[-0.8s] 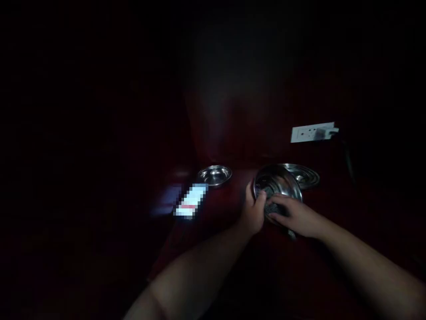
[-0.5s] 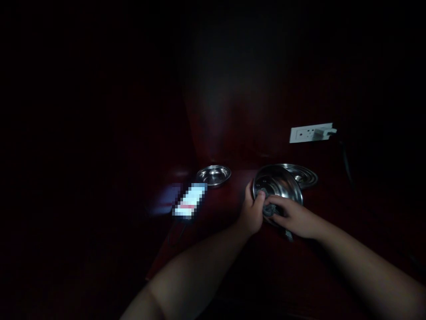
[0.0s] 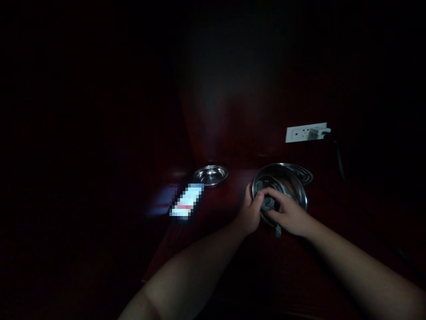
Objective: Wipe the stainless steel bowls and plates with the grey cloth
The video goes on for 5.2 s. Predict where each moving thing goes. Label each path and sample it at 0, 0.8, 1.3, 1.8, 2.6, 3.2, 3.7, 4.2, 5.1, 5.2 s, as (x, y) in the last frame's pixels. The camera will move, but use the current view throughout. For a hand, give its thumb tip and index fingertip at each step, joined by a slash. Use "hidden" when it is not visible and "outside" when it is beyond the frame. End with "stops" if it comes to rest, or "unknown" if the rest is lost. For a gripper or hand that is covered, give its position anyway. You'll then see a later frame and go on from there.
grey cloth: (268, 204) (271, 192) (270, 193) (270, 207) (270, 197) (271, 189) (269, 189) (271, 190) (273, 201) (272, 201)
right hand: (267, 209)/(256, 196) (273, 196)/(267, 184) (274, 199)/(267, 189) (266, 212)/(265, 208) (267, 203)/(262, 186) (268, 199)/(266, 182) (267, 200)/(265, 182) (270, 200)/(268, 186) (274, 207)/(272, 201) (273, 208)/(272, 203)

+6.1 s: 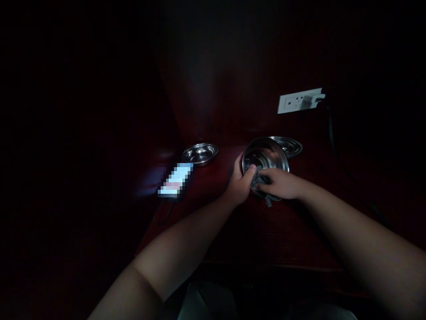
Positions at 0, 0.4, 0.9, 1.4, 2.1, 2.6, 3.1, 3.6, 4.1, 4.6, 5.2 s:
grey cloth: (260, 181) (261, 180) (262, 186) (264, 187) (268, 193) stops
left hand: (254, 165)/(244, 152) (255, 165)/(245, 152) (255, 166)/(245, 152) (256, 167)/(246, 153) (267, 177)/(255, 160) (265, 174)/(255, 162) (269, 180)/(256, 163) (266, 175)/(256, 163) (262, 170)/(253, 162) (255, 165)/(250, 162) (263, 171)/(258, 163)

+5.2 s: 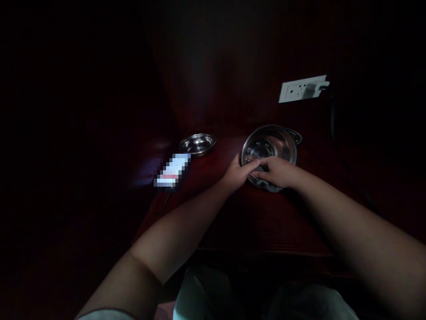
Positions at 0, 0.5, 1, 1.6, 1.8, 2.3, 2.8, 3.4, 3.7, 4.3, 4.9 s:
left hand: (260, 162)/(255, 154) (262, 165)/(252, 152) (263, 166)/(257, 154) stops

